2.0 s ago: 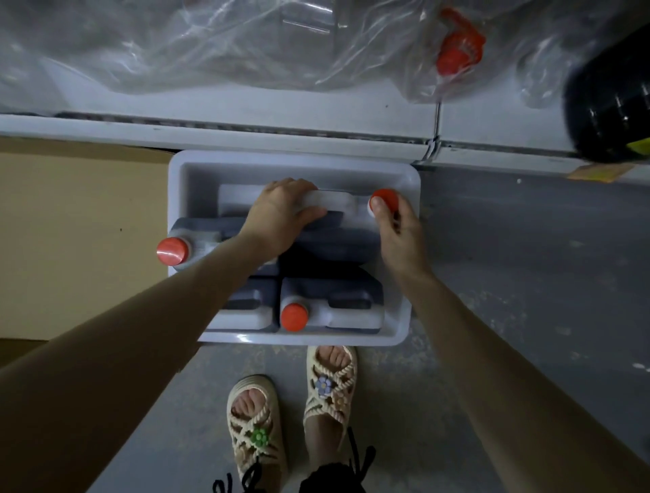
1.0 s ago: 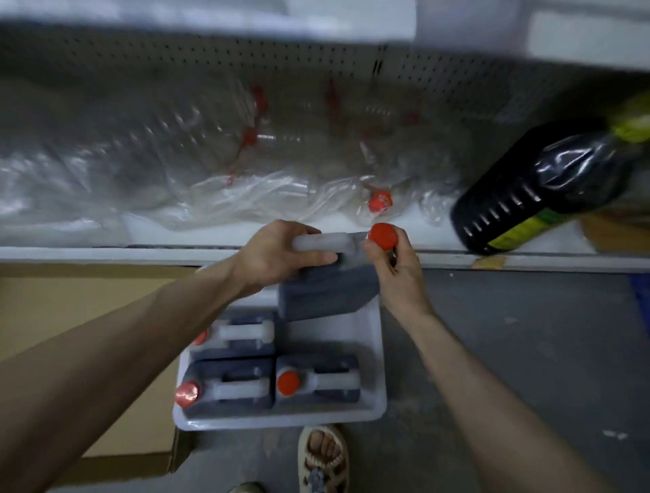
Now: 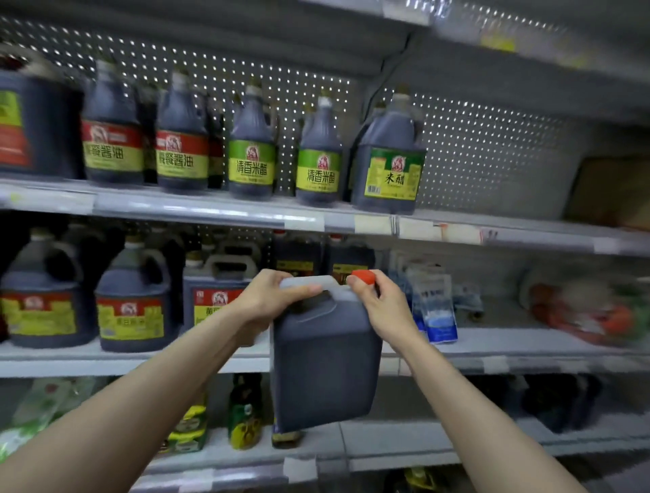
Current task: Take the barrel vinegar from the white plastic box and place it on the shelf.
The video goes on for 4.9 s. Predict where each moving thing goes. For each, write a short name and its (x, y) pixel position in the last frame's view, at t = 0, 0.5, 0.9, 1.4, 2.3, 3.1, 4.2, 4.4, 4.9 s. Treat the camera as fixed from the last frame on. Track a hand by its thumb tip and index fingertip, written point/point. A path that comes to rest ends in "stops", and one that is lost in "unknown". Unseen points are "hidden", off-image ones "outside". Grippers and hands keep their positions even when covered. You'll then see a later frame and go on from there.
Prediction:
dark vinegar jug with red cap: (325, 354) (344, 296) (342, 299) (333, 305) (324, 306) (329, 309) (337, 300) (337, 300) (331, 298)
left hand: (322, 285)/(312, 298) (342, 257)/(329, 264) (336, 262)/(331, 256) (315, 262)/(311, 261) (323, 294)/(300, 277) (323, 306)/(314, 290) (326, 276)/(311, 268) (324, 279)/(308, 273) (315, 286)/(301, 280)
right hand: (350, 275)/(349, 278) (361, 251)/(361, 252) (354, 256)/(357, 253) (349, 262)/(352, 258) (341, 282)/(347, 275) (339, 292)/(340, 283) (334, 293)/(366, 284) (336, 294)/(368, 281) (352, 290)/(360, 284)

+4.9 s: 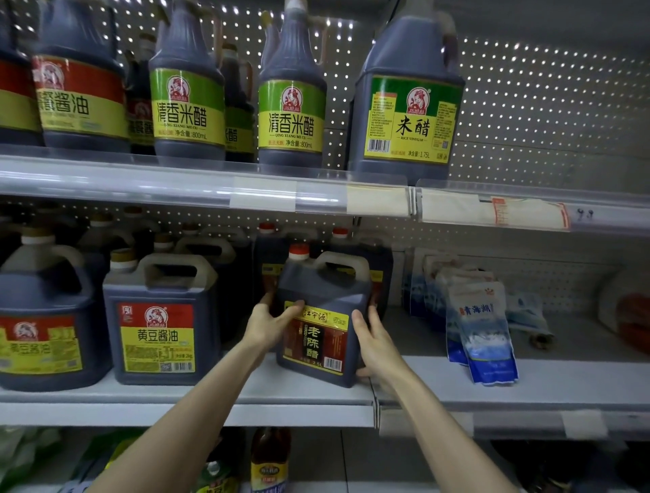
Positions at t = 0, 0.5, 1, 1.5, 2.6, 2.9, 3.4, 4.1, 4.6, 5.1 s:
dark vinegar jug with red cap: (324, 320) (311, 320) (305, 318) (292, 305) (283, 293) stops
left hand: (301, 302)/(285, 293) (287, 308)/(264, 294) (279, 312)/(259, 292) (260, 296)/(244, 284) (251, 285)/(237, 276) (251, 286)/(237, 276) (256, 306)/(247, 294) outside outside outside
right hand: (354, 309)/(369, 299) (343, 303)/(359, 302) (337, 303)/(351, 302) (320, 291)/(335, 289) (307, 279)/(319, 274) (308, 280)/(318, 278) (307, 306)/(322, 298) outside outside outside

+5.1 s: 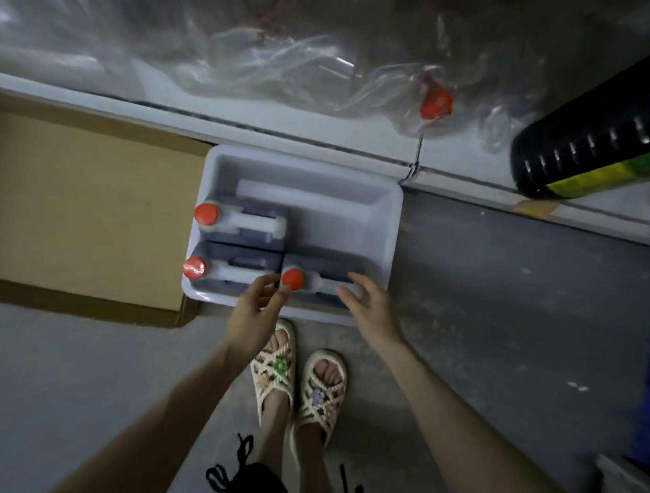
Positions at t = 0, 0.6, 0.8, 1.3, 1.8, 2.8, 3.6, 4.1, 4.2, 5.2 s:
left hand: (287, 283)/(287, 275) (284, 293)/(285, 285) (294, 298)/(287, 282) unknown
right hand: (338, 287)/(345, 273) (316, 293)/(325, 294) (332, 289)/(341, 297) unknown

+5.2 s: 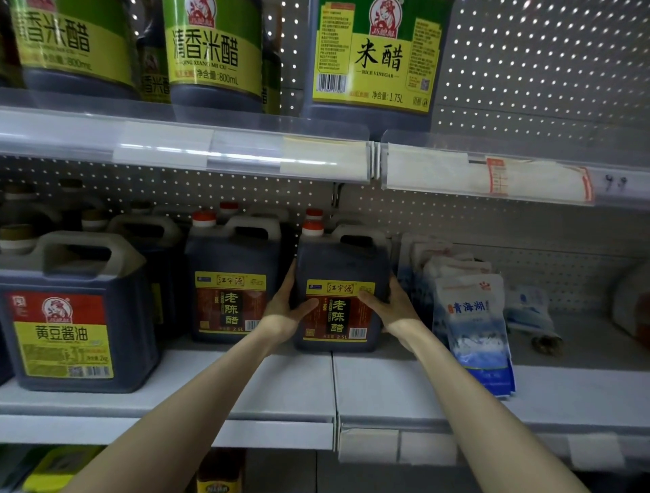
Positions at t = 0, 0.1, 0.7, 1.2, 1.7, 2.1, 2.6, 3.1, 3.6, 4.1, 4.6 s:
left hand: (314, 297)/(294, 258) (315, 296)/(294, 257) (316, 294)/(296, 256) (317, 293)/(296, 255) (304, 295)/(287, 259) (225, 305)/(218, 261) outside/(62, 462) outside outside outside outside
right hand: (354, 288)/(376, 265) (356, 287)/(375, 265) (356, 286)/(375, 267) (356, 284)/(375, 267) (360, 292)/(382, 267) (295, 292)/(330, 263) (160, 481)/(206, 435) outside outside outside outside

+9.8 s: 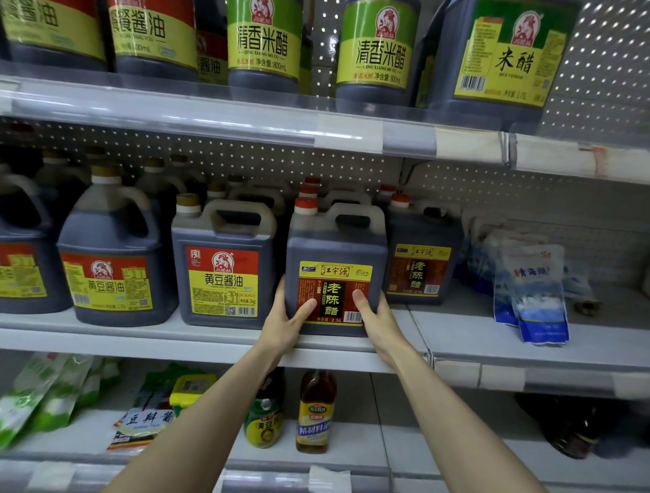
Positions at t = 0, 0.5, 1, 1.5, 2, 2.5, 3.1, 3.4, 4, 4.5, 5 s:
dark vinegar jug with red cap: hidden hidden hidden hidden outside outside outside outside outside outside (342, 373)
left hand: (317, 298)/(294, 274) (317, 298)/(294, 275) (318, 298)/(294, 275) (315, 309)/(288, 285) (264, 437)/(260, 421) outside outside outside outside outside/(251, 479) (325, 380)/(316, 284)
right hand: (352, 287)/(365, 277) (352, 286)/(364, 279) (353, 286)/(365, 279) (355, 300)/(373, 286) (320, 435)/(338, 419) outside outside outside outside outside (372, 291)/(391, 297)

